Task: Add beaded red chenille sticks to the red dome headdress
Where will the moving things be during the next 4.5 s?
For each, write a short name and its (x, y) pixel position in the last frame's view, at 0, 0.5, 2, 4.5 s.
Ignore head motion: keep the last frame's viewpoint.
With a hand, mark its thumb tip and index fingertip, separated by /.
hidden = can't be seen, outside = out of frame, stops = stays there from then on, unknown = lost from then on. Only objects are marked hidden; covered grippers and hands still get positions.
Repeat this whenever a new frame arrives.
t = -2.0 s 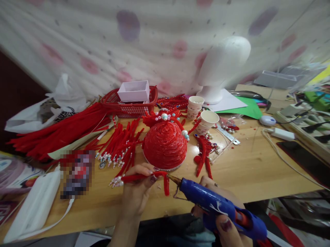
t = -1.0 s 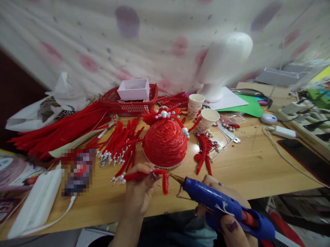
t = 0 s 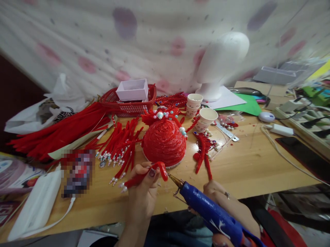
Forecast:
blue hot glue gun: (214, 214) (201, 220) (195, 217) (256, 153)
beaded red chenille stick bundle: (144, 176) (144, 183) (148, 182) (156, 105)
left hand: (154, 170)/(146, 172) (157, 172)/(151, 175) (163, 170)/(157, 172) (155, 113)/(160, 117)
right hand: (209, 246)/(198, 218) outside/(191, 205) (188, 241)/(188, 208) (230, 187)/(228, 189)

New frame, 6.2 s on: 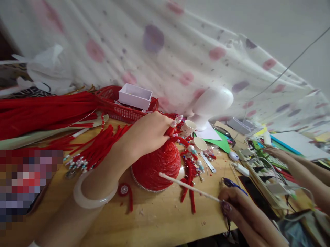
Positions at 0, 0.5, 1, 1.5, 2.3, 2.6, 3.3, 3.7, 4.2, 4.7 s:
thin wooden stick: (192, 188) (180, 148) (174, 147) (172, 148) (175, 148) (175, 150) (173, 144) (171, 146) stops
right hand: (223, 203)/(220, 207) (195, 148)/(197, 155) (185, 142)/(185, 156) (187, 146)/(186, 156) (189, 149)/(187, 153) (190, 152)/(187, 153) (192, 152)/(180, 153) (191, 154)/(180, 155) (190, 151)/(181, 149) (192, 151)/(183, 155)

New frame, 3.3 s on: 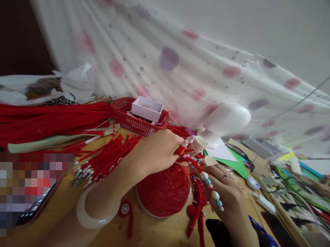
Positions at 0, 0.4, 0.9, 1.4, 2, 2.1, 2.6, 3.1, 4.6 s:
thin wooden stick: (183, 165) (181, 167) (180, 168) (180, 169) (180, 172) (179, 171) (179, 171) (165, 210) outside
right hand: (204, 177)/(190, 176) (203, 180)/(191, 180) (202, 176)/(192, 172) (205, 177)/(193, 181) (200, 183)/(187, 184) (199, 183)/(187, 182) (196, 180)/(188, 187) (209, 217)/(194, 207) (217, 243)/outside

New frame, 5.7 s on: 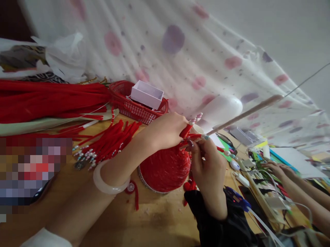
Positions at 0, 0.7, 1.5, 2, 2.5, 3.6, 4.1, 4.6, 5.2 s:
thin wooden stick: (237, 118) (263, 138) (258, 183) (218, 202) (228, 203) (226, 200) (230, 188) (228, 187) (224, 177)
left hand: (186, 136)/(179, 142) (184, 136)/(181, 142) (183, 135)/(179, 142) (180, 135)/(183, 140) (183, 137)/(184, 142) (186, 139)/(186, 144) stops
right hand: (192, 143)/(191, 150) (203, 145)/(198, 150) (198, 160)/(193, 161) (199, 167)/(188, 167) (213, 169)/(198, 165) (208, 169)/(193, 171) (213, 163)/(198, 169) (203, 166)/(196, 166) (202, 159)/(196, 166)

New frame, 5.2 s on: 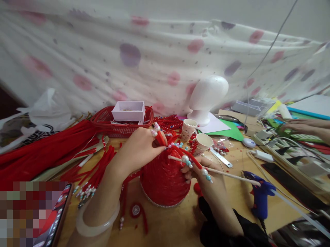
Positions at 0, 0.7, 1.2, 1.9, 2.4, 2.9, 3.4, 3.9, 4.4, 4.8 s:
beaded red chenille stick bundle: (161, 137) (161, 137) (161, 136) (160, 137) (161, 136) (157, 139) (148, 147) (171, 145) (172, 137) (166, 137)
thin wooden stick: (216, 171) (215, 162) (214, 167) (212, 179) (214, 183) (218, 184) (220, 186) (219, 184) (223, 191) (217, 179)
left hand: (163, 144)/(167, 150) (163, 144)/(168, 149) (165, 143)/(170, 148) (165, 144)/(169, 148) (165, 143)/(169, 147) (161, 145)/(163, 144) (139, 159)/(135, 142) (173, 149)/(174, 147) (173, 140)/(177, 142) (166, 141)/(166, 147)
right hand: (187, 159)/(186, 168) (189, 148)/(189, 170) (188, 154)/(187, 168) (183, 168)/(183, 174) (184, 174)/(184, 179) (186, 170)/(190, 177) (190, 169)/(189, 175) (190, 168)/(190, 176) (188, 169)/(188, 175) (184, 160)/(184, 160)

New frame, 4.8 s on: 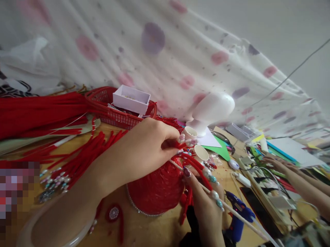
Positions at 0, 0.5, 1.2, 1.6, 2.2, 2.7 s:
thin wooden stick: (219, 202) (207, 199) (213, 197) (212, 200) (215, 211) (200, 214)
left hand: (177, 149)/(177, 155) (176, 145)/(174, 153) (180, 145)/(180, 149) (179, 147)/(177, 153) (178, 148)/(179, 152) (176, 148)/(177, 149)
right hand: (185, 172)/(183, 172) (183, 176)/(184, 182) (189, 174)/(185, 175) (185, 175)/(185, 175) (188, 181)/(187, 190) (183, 191)/(183, 193)

